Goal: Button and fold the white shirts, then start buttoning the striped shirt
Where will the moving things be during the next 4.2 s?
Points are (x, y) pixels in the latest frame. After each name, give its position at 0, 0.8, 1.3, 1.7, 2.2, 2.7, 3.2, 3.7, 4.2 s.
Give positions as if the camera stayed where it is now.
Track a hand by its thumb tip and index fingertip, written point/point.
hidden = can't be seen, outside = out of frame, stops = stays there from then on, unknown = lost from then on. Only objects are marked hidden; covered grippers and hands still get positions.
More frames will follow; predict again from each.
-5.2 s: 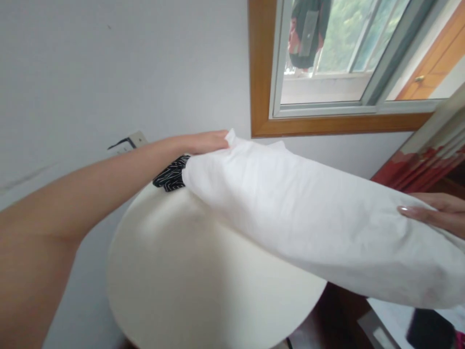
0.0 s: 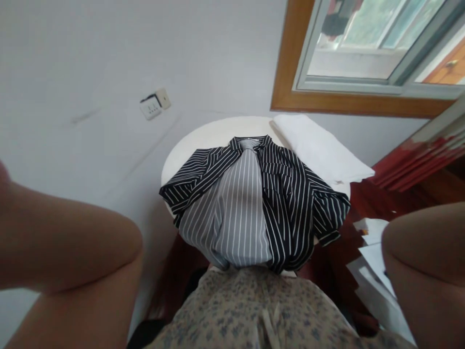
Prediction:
black-and-white striped shirt: (256, 199) (255, 200) (257, 207) (255, 210) (253, 208) (256, 208) stops

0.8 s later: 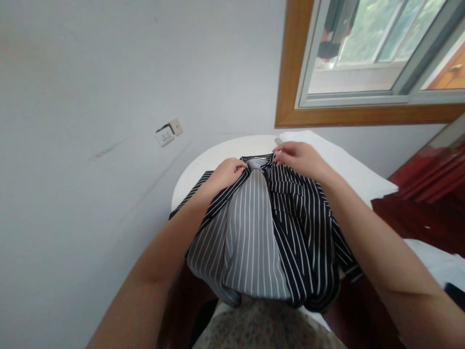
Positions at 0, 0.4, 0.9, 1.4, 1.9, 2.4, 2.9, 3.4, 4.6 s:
black-and-white striped shirt: (267, 221) (270, 227) (268, 231) (266, 229) (268, 229) (274, 231) (274, 232) (272, 229) (270, 228)
left hand: (243, 168)/(249, 167) (245, 168)/(247, 168) (235, 164)/(234, 166) (254, 151)/(255, 151) (258, 171)/(258, 168) (260, 167)/(260, 167) (261, 168)/(259, 167) (259, 166)/(259, 168) (259, 163)/(260, 168)
right hand: (279, 153)/(275, 151) (267, 166)/(263, 163) (265, 169)/(263, 167) (265, 167)/(262, 165) (266, 164)/(264, 164) (265, 167)/(265, 162) (265, 167)/(268, 163) (264, 161)/(264, 164) (263, 165)/(260, 164)

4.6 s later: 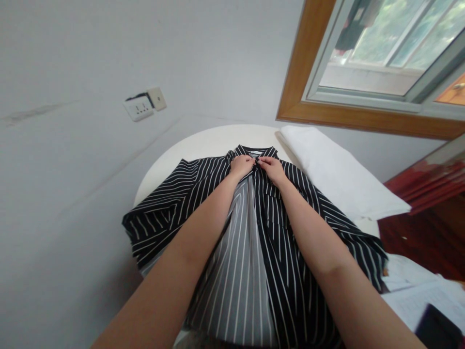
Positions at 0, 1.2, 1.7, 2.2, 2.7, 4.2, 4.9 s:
left hand: (254, 159)/(254, 165) (252, 160)/(254, 163) (256, 158)/(254, 163) (252, 156)/(252, 161) (254, 157)/(256, 162) (249, 178)/(250, 182) (257, 181)/(253, 181)
right hand: (259, 162)/(256, 160) (256, 163)/(256, 162) (256, 162)/(254, 160) (256, 160)/(254, 160) (257, 156)/(257, 164) (254, 179)/(256, 180) (262, 181)/(261, 181)

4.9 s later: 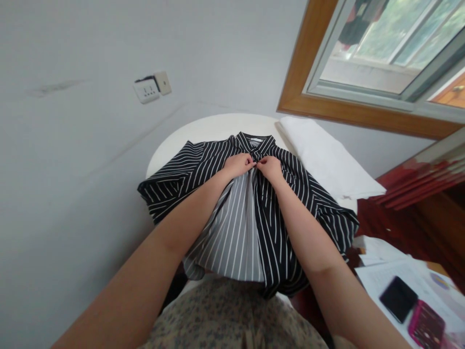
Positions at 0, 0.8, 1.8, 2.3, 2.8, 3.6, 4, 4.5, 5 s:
left hand: (254, 164)/(251, 164) (254, 158)/(251, 162) (249, 158)/(251, 161) (250, 159)/(251, 162) (253, 155)/(251, 164) (249, 156)/(250, 162) (250, 158)/(249, 161) (250, 162)/(251, 164) (243, 163)/(242, 166)
right hand: (259, 164)/(258, 164) (259, 157)/(257, 157) (255, 159)/(252, 158) (253, 161)/(253, 159) (253, 162)/(253, 160) (255, 161)/(250, 161) (253, 161)/(249, 162) (251, 156)/(253, 163) (256, 156)/(255, 161)

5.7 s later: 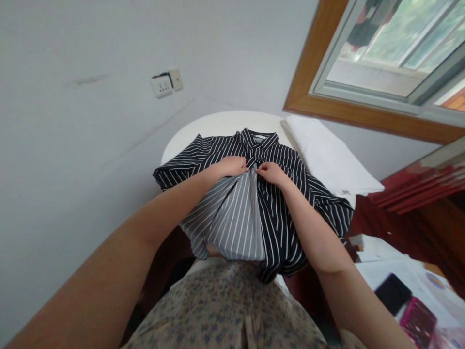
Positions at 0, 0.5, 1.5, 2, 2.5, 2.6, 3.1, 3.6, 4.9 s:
left hand: (248, 171)/(243, 171) (249, 169)/(248, 169) (257, 161)/(256, 166) (256, 160)/(254, 166) (256, 163)/(254, 167) (255, 163)/(254, 168) (256, 162)/(255, 168) (256, 160)/(252, 168) (250, 159)/(251, 159)
right hand: (256, 170)/(259, 175) (261, 154)/(262, 162) (261, 158)/(260, 166) (262, 159)/(261, 167) (258, 164)/(258, 169) (256, 164)/(258, 169) (256, 168)/(257, 168) (255, 168)/(258, 168) (256, 148)/(259, 156)

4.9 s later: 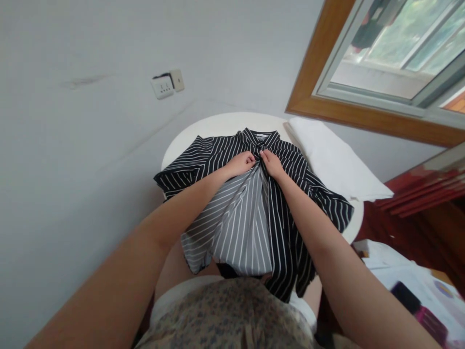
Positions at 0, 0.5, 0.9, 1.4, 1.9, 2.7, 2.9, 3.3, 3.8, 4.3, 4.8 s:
left hand: (253, 163)/(254, 163) (247, 172)/(253, 167) (259, 178)/(256, 184) (266, 171)/(261, 169) (263, 168)/(260, 169) (261, 169)/(259, 171) (262, 166)/(260, 171) (262, 166)/(261, 172) (260, 167)/(262, 171) stops
right hand: (260, 152)/(262, 160) (268, 144)/(266, 151) (270, 170)/(269, 169) (269, 167)/(268, 169) (268, 165)/(270, 172) (266, 170)/(263, 167) (267, 170)/(263, 167) (266, 171)/(263, 167) (266, 169)/(263, 166) (265, 171)/(263, 167) (265, 166)/(262, 168)

